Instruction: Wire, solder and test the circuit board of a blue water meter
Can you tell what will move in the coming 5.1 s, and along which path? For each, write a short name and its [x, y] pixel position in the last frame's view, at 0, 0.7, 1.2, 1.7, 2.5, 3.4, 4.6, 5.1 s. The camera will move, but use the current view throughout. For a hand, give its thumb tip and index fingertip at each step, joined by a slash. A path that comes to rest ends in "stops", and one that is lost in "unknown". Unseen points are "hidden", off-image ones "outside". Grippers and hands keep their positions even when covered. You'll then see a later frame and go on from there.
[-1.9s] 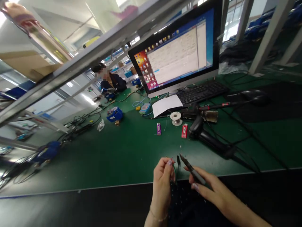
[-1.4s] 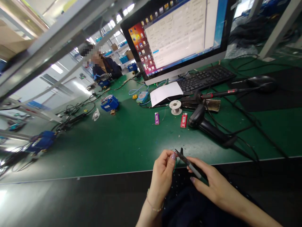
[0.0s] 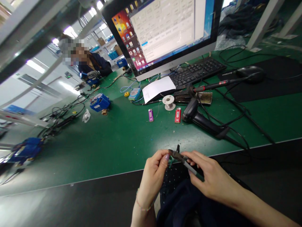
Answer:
wire cutters with green and grey handles: [187, 163] [186, 164] [186, 165] [186, 165] [191, 171] [179, 167] [185, 159] [179, 164]
test cable with yellow, green and black alligator clips: [172, 160] [172, 160] [171, 161] [171, 161] [171, 155] [170, 154] [166, 153] [166, 152]
left hand: [169, 154]/[175, 153] [168, 154]/[173, 156] [167, 154]/[172, 156] [167, 155]/[172, 159] [159, 143]/[161, 157] [162, 146]/[167, 160] [153, 141]/[156, 155] [154, 146]/[162, 159]
right hand: [191, 171]/[180, 156] [190, 169]/[180, 159] [189, 171]/[180, 155] [188, 169]/[180, 158] [184, 181]/[183, 170] [185, 186]/[180, 179] [178, 170]/[177, 161] [179, 178]/[170, 172]

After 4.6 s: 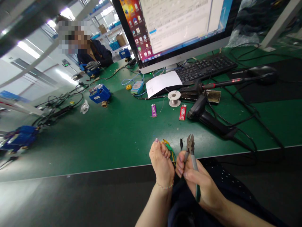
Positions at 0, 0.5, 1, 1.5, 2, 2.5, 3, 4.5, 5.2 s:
wire cutters with green and grey handles: [192, 159] [185, 163] [186, 167] [186, 167] [183, 174] [184, 170] [184, 169] [180, 129] [180, 129]
test cable with yellow, green and black alligator clips: [171, 151] [171, 150] [175, 154] [176, 156] [176, 154] [171, 152] [175, 152] [168, 146] [172, 153]
left hand: [158, 137]/[160, 152] [159, 143]/[167, 157] [166, 146]/[172, 163] [169, 148]/[173, 164] [162, 145]/[168, 161] [159, 145]/[168, 160] [167, 146]/[172, 162] [165, 147]/[171, 159] [171, 158]/[177, 170]
right hand: [184, 169]/[182, 160] [186, 178]/[175, 171] [183, 176]/[173, 172] [187, 178]/[183, 179] [180, 187]/[178, 172] [189, 190]/[180, 178] [186, 184]/[180, 177] [176, 150]/[170, 146] [179, 157]/[177, 161]

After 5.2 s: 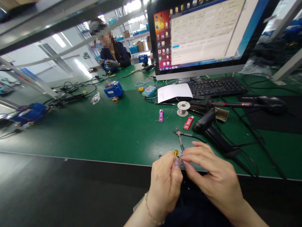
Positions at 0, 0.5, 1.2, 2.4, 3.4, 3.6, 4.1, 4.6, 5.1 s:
test cable with yellow, green and black alligator clips: [177, 156] [179, 158] [186, 163] [184, 160] [177, 158] [182, 154] [183, 161] [186, 165] [185, 167]
left hand: [176, 161]/[180, 173] [178, 164]/[183, 177] [186, 169]/[184, 184] [178, 161]/[180, 178] [165, 152]/[167, 167] [172, 154]/[177, 162] [177, 163]/[183, 168] [181, 167]/[187, 175] [182, 168]/[188, 179]
right hand: [184, 161]/[182, 163] [184, 164]/[182, 166] [189, 166]/[187, 169] [194, 154]/[187, 157] [191, 151]/[185, 152] [186, 158]/[185, 157] [182, 169]/[187, 174] [187, 172]/[191, 178] [188, 179]/[191, 176]

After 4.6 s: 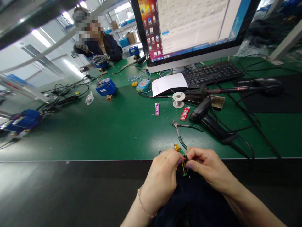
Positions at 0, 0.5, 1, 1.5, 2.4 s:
test cable with yellow, green and black alligator clips: [182, 156] [182, 157] [181, 156] [180, 153] [178, 150]
left hand: [178, 158]/[184, 165] [178, 159]/[185, 168] [178, 159]/[185, 162] [175, 156]/[182, 163] [175, 155]/[183, 159]
right hand: [183, 162]/[188, 167] [184, 168]/[188, 165] [183, 163]/[188, 162] [185, 157]/[183, 159] [186, 156]/[185, 154]

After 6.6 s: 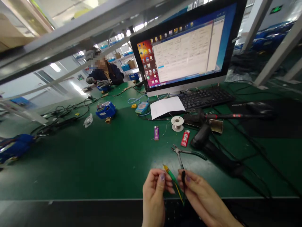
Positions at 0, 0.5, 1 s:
test cable with yellow, green and black alligator clips: [173, 178] [179, 212] [180, 220]
left hand: [165, 174]/[166, 176] [177, 212]/[182, 214] [180, 226]/outside
right hand: [184, 176]/[178, 174] [189, 225]/[191, 211] outside

